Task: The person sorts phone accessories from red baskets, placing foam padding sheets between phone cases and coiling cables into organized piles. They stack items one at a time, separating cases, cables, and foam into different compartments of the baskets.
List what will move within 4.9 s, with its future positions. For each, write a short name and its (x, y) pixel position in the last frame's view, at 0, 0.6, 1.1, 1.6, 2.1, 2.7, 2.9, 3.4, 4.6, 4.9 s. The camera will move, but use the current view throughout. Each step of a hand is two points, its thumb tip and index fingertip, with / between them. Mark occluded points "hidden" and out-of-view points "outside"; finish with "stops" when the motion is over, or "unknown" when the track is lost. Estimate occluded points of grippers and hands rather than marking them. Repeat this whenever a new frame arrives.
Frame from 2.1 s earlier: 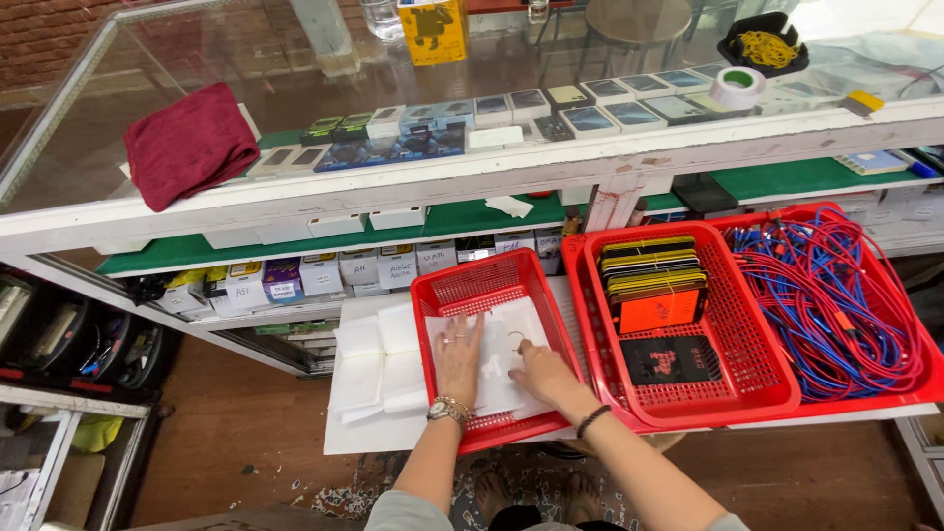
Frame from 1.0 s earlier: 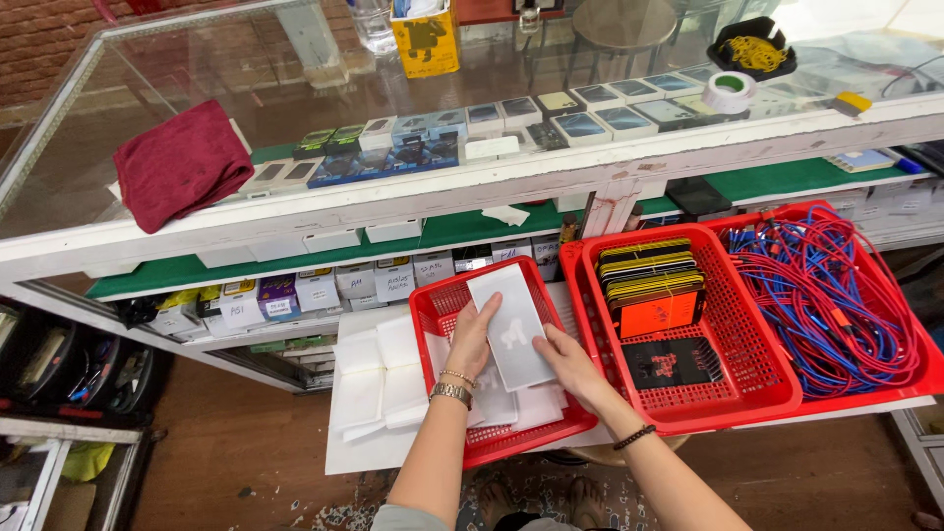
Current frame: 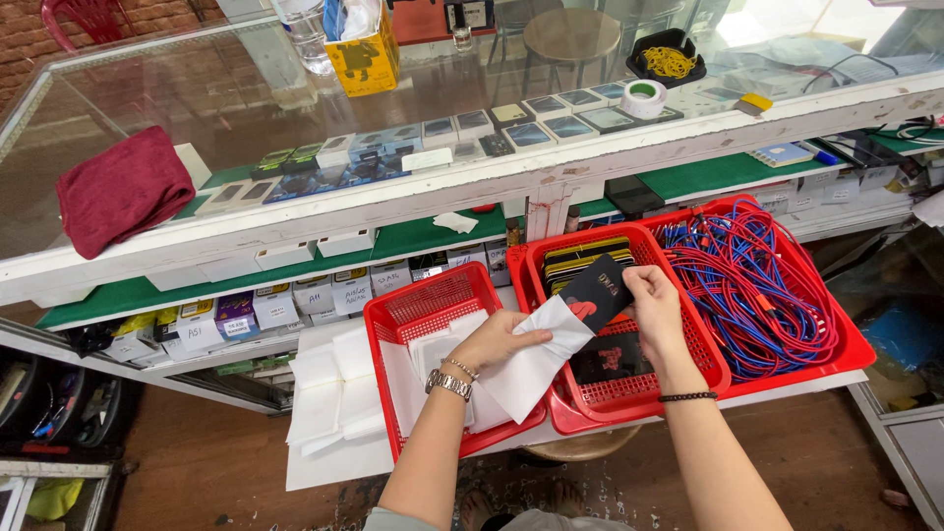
black screen protector: (587, 299) (626, 353) (611, 366) (611, 366) (611, 366) (611, 366) (611, 366) (611, 366) hidden hidden
black screen protector: hidden hidden hidden hidden (455, 389) (473, 326) (468, 341) (520, 342) (619, 352) (610, 366)
white foam sleeve: (534, 354) (478, 334) (504, 339) (507, 351) (492, 365) (500, 392) hidden hidden hidden hidden
white foam sleeve: hidden hidden hidden hidden (454, 386) (472, 321) (467, 336) (519, 346) (419, 375) hidden
left hand: (550, 337)/(548, 342) (467, 311)/(472, 311) (493, 336)/(486, 336) (477, 373)/(444, 351) (434, 336)/(427, 339) (430, 334)/(392, 326) (455, 306)/(460, 303) (529, 324)/(531, 326) (424, 357)/(404, 320) (458, 369)/(435, 358)
right hand: (628, 272)/(625, 274) (568, 338)/(579, 326) (523, 295)/(524, 297) (508, 318)/(508, 294) (484, 359)/(476, 334) (488, 338)/(491, 332) (488, 352)/(485, 345) (554, 294)/(545, 289) (659, 329)/(645, 311) (601, 319)/(601, 301)

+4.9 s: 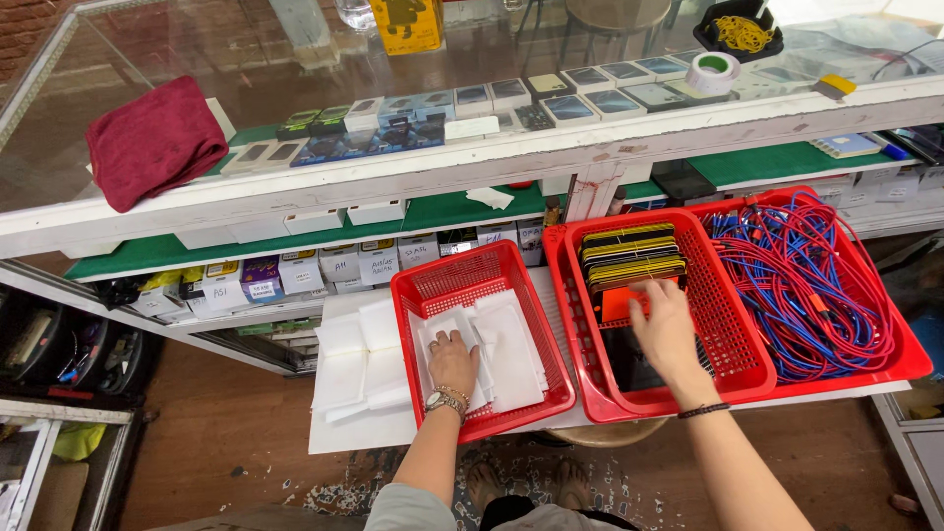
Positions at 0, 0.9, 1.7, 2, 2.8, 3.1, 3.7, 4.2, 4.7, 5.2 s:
black screen protector: hidden (470, 361) (503, 321) (515, 314) (657, 328) (633, 354) (650, 351) stops
black screen protector: hidden hidden hidden hidden hidden hidden hidden hidden (470, 352) (431, 320)
white foam sleeve: hidden (471, 359) (500, 316) (516, 319) (514, 354) (506, 355) (509, 347) (510, 350) (514, 341) hidden
white foam sleeve: hidden hidden hidden hidden hidden hidden hidden hidden (475, 350) (435, 316)
stack of white foam sleeves: (506, 351) (506, 351) (506, 351) (506, 351) (506, 351) (506, 351) (498, 345) (483, 344) (500, 342) (477, 347)
left hand: (477, 346)/(454, 333) (433, 333)/(426, 323) (478, 293)/(484, 288) (516, 296)/(521, 289) (514, 325)/(479, 318) (469, 336)/(424, 314) (476, 359)/(436, 317) (484, 332)/(470, 315) (486, 354)/(439, 337) (447, 312)/(428, 299)
right hand: (631, 307)/(632, 288) (473, 357)/(476, 346) (523, 333)/(512, 318) (529, 333)/(518, 314) (711, 307)/(703, 288) (666, 328)/(672, 303) (524, 365)/(525, 345) (497, 341)/(507, 303) (530, 373)/(535, 339) (494, 387)/(501, 335)

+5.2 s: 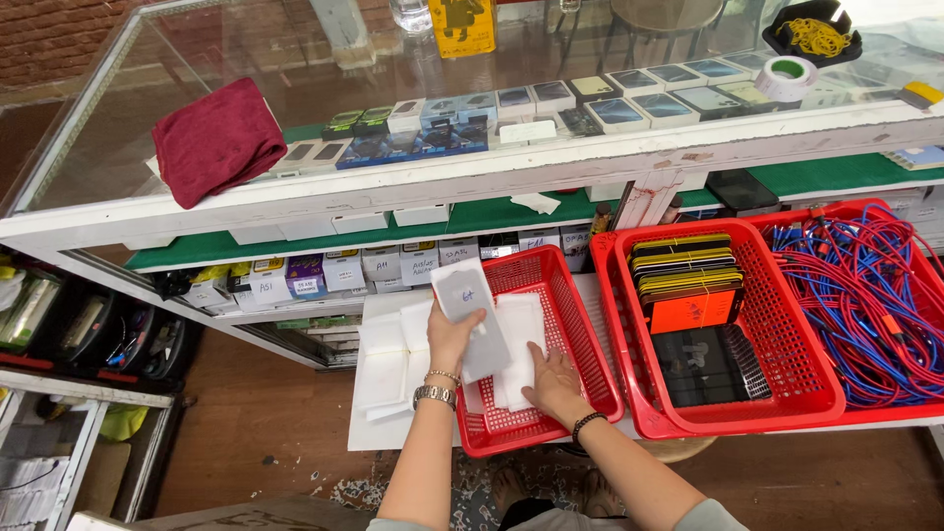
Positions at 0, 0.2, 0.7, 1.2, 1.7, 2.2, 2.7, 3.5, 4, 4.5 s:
black screen protector: (472, 323) (509, 346) (500, 341) (543, 316) (696, 301) (706, 367) (705, 367) (705, 367) hidden hidden
black screen protector: hidden hidden hidden hidden hidden (507, 333) (488, 322) (568, 316) (730, 339) (677, 360)
white foam sleeve: (470, 319) (509, 345) (497, 340) (537, 327) (518, 355) (454, 359) hidden hidden hidden hidden
white foam sleeve: hidden hidden hidden hidden hidden (507, 333) (488, 322) (566, 328) (549, 345) (544, 359)
left hand: (482, 315)/(463, 301) (514, 328)/(502, 312) (498, 323)/(489, 316) (535, 312)/(538, 311) (520, 329)/(507, 325) (520, 347)/(475, 325) (503, 327)/(492, 323) (570, 314)/(572, 311) (514, 318)/(490, 310) (501, 338)/(485, 343)
right hand: (527, 392)/(535, 341) (542, 372)/(545, 337) (533, 363)/(544, 337) (551, 325)/(554, 309) (723, 264)/(719, 259) (719, 324)/(696, 306) (694, 319)/(698, 305) (596, 293)/(604, 268) (767, 293)/(766, 286) (693, 338)/(713, 304)

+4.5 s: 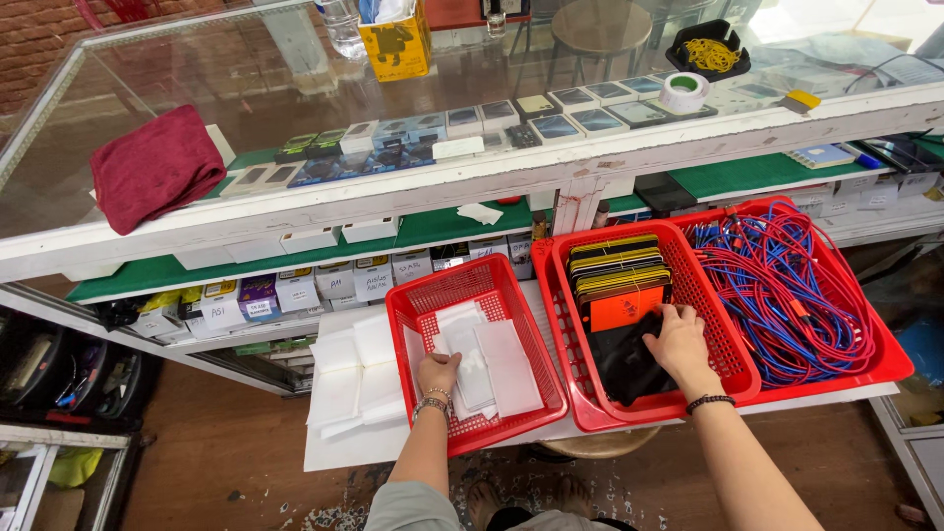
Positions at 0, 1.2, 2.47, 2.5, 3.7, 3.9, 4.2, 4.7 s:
black screen protector: hidden (528, 324) (643, 275) (641, 278) (641, 359) (641, 359) (641, 359) hidden
black screen protector: hidden hidden hidden hidden (477, 317) (484, 329) (511, 333) (643, 354)
white foam sleeve: hidden (526, 331) (506, 363) (508, 364) (488, 394) (488, 394) (488, 394) hidden
white foam sleeve: hidden hidden hidden hidden (479, 311) (484, 324) (512, 346) (505, 365)
left hand: (464, 349)/(449, 356) (532, 332)/(529, 336) (507, 367)/(485, 344) (509, 370)/(484, 342) (453, 294)/(429, 290) (475, 295)/(479, 292) (516, 330)/(519, 329) (460, 334)/(449, 331)
right hand: (645, 337)/(661, 303) (553, 271)/(552, 268) (702, 277)/(689, 259) (705, 281)/(695, 265) (496, 339)/(489, 312) (501, 333)/(491, 317) (520, 301)/(522, 276) (677, 316)/(681, 300)

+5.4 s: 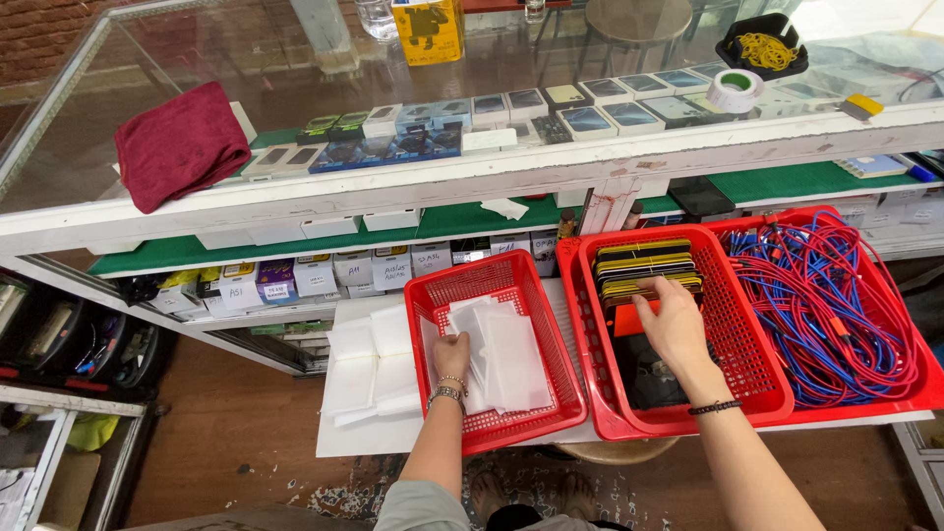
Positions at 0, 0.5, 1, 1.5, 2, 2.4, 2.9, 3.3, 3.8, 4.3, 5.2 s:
black screen protector: hidden (464, 343) (489, 287) (584, 289) (655, 345) (662, 367) (662, 367) (662, 367) (662, 367) (662, 367) hidden
black screen protector: hidden hidden hidden hidden hidden hidden hidden (435, 297) (442, 321) (502, 334) (639, 363)
white foam sleeve: hidden (464, 341) (494, 297) (532, 338) (519, 349) (517, 351) (517, 351) hidden hidden hidden hidden
white foam sleeve: hidden hidden hidden hidden hidden hidden hidden (433, 293) (442, 319) (505, 343) (498, 370)
left hand: (470, 328)/(459, 334) (437, 315)/(433, 308) (485, 289)/(489, 285) (532, 335)/(530, 334) (502, 336)/(488, 328) (480, 351)/(446, 332) (454, 333)/(450, 337) (458, 321)/(442, 305) (442, 328)/(438, 315) (507, 316)/(509, 313) (493, 331)/(482, 334)
right hand: (636, 297)/(643, 284) (526, 319)/(524, 300) (512, 328)/(506, 320) (615, 264)/(610, 265) (706, 327)/(700, 331) (653, 315)/(645, 308) (541, 321)/(533, 314) (495, 331)/(498, 320) (494, 336)/(508, 310) (526, 331)/(524, 315) (660, 331)/(665, 312)

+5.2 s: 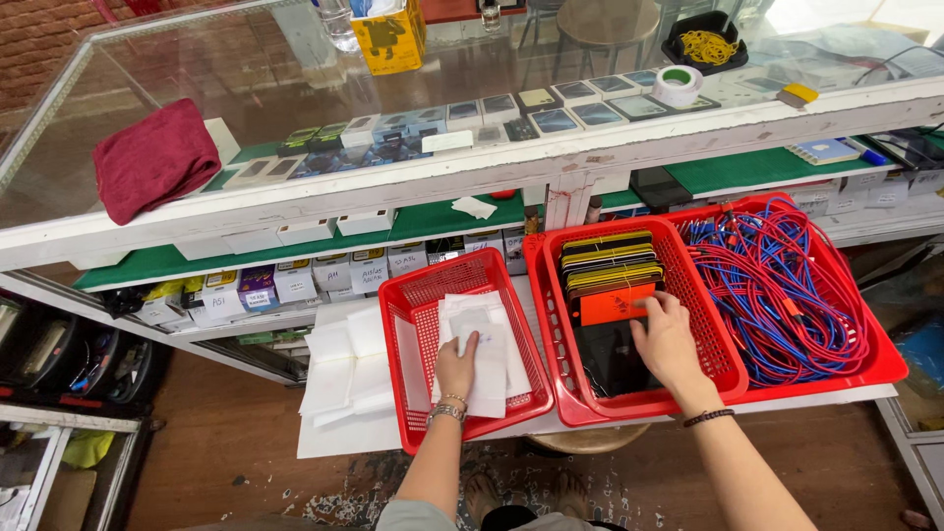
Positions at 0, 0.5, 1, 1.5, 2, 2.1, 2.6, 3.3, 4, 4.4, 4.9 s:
black screen protector: hidden hidden (446, 323) (493, 308) (637, 344) (622, 358) (642, 361) stops
white foam sleeve: (482, 369) (492, 353) (463, 383) hidden hidden hidden hidden hidden hidden hidden hidden
white foam sleeve: hidden hidden (444, 320) (488, 329) (485, 345) (485, 351) (490, 358) hidden hidden hidden hidden
stack of white foam sleeves: (484, 342) (484, 342) (484, 342) (484, 342) (484, 342) (484, 342) (456, 347) (444, 339) (448, 351) (450, 324) (445, 328)
left hand: (475, 331)/(465, 334) (469, 320)/(458, 323) (406, 298)/(408, 301) (500, 314)/(503, 315) (488, 319)/(470, 327) (479, 323)/(456, 325) (412, 360)/(382, 308) (456, 332)/(442, 327) (475, 350)/(466, 355) (476, 351)/(471, 330) (463, 337)/(465, 328)
right hand: (635, 323)/(639, 304) (476, 402)/(480, 365) (471, 357)/(480, 325) (515, 297)/(526, 271) (677, 317)/(681, 301) (663, 320)/(671, 297) (480, 387)/(505, 345) (482, 348)/(501, 322) (475, 359)/(499, 343) (486, 340)/(493, 312) (490, 328)/(486, 325)

